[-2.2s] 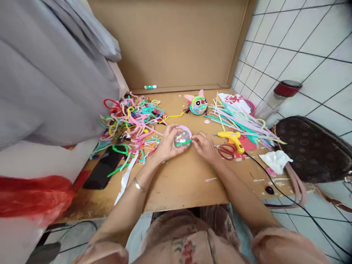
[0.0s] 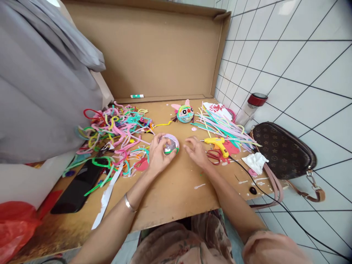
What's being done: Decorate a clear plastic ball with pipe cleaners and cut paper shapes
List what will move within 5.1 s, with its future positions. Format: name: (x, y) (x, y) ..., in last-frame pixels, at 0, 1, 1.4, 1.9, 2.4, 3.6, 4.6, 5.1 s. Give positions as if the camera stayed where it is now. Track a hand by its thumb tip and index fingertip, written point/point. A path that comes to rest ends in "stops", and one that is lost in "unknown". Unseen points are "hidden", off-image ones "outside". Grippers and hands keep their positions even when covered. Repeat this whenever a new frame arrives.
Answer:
yellow hot glue gun: (217, 144) (199, 136) (194, 138) (194, 140) (194, 140) (211, 142) stops
right hand: (186, 146)/(185, 144) (197, 142)/(204, 141) (194, 145)/(198, 144) (194, 145)/(198, 144) (195, 146)/(198, 147) (208, 145)/(215, 143) (177, 149)/(176, 151) (177, 149)/(177, 152)

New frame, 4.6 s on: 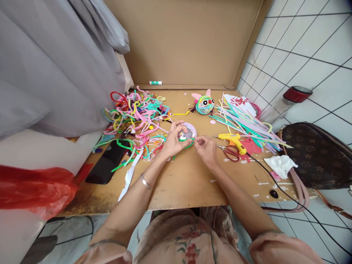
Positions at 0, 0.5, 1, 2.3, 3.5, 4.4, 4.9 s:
green pipe cleaner: (188, 144) (188, 140) (188, 143) (189, 138) (192, 138) (192, 131) (193, 132)
left hand: (190, 141)/(186, 134) (192, 141)/(186, 134) (191, 141)/(186, 134) (177, 137)/(185, 126) (191, 140)/(187, 126) (193, 142)/(187, 129) (194, 142)/(186, 132)
right hand: (195, 141)/(194, 143) (196, 141)/(195, 144) (196, 138)/(201, 135) (198, 138)/(205, 129) (200, 139)/(206, 131) stops

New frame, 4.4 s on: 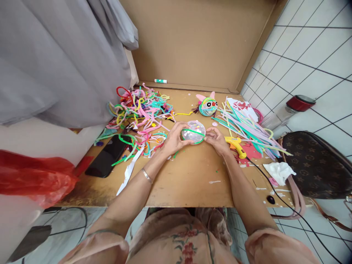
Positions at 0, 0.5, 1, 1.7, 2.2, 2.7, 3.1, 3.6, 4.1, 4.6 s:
left hand: (195, 142)/(189, 129) (195, 143)/(189, 132) (194, 141)/(196, 133) (194, 142)/(202, 131) (194, 140)/(190, 127) (193, 143)/(190, 129) (188, 135)/(190, 130) (189, 135)/(189, 129) stops

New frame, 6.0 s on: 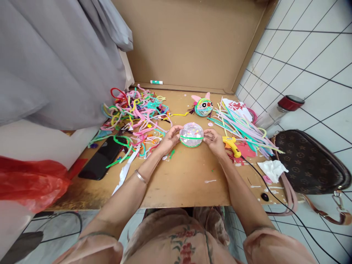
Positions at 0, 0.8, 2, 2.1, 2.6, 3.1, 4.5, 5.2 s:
green pipe cleaner: (191, 138) (191, 136) (192, 140) (192, 139) (191, 144) (192, 145) (191, 144) (191, 141)
left hand: (183, 136)/(182, 130) (183, 136)/(182, 130) (191, 139)/(181, 127) (191, 140)/(181, 126) (192, 143)/(182, 126) (194, 143)/(183, 127) (192, 142)/(182, 127) (191, 137)/(184, 127)

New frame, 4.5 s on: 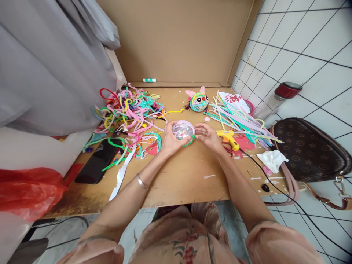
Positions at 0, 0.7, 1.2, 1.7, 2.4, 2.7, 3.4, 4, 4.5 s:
yellow hot glue gun: (228, 137) (228, 137) (228, 137) (228, 137) (228, 137) (228, 137) (234, 134) (220, 137) (222, 136)
left hand: (189, 138)/(177, 123) (186, 133)/(179, 123) (180, 129)/(182, 122) (186, 139)/(185, 121) (187, 142)/(183, 123) (188, 142)/(183, 123) (187, 141)/(182, 122) (185, 137)/(178, 121) (187, 139)/(181, 122)
right hand: (193, 137)/(195, 128) (194, 136)/(197, 129) (197, 134)/(197, 129) (198, 134)/(197, 129) (197, 135)/(198, 129) (203, 126)/(203, 124) (240, 146)/(240, 135) (227, 145)/(227, 138) (230, 146)/(229, 137)

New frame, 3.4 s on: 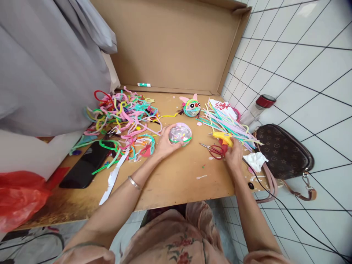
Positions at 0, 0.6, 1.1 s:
yellow hot glue gun: (223, 138) (211, 141) (213, 139)
right hand: (229, 149)/(228, 139) (217, 148)/(217, 141) (219, 149)/(219, 140)

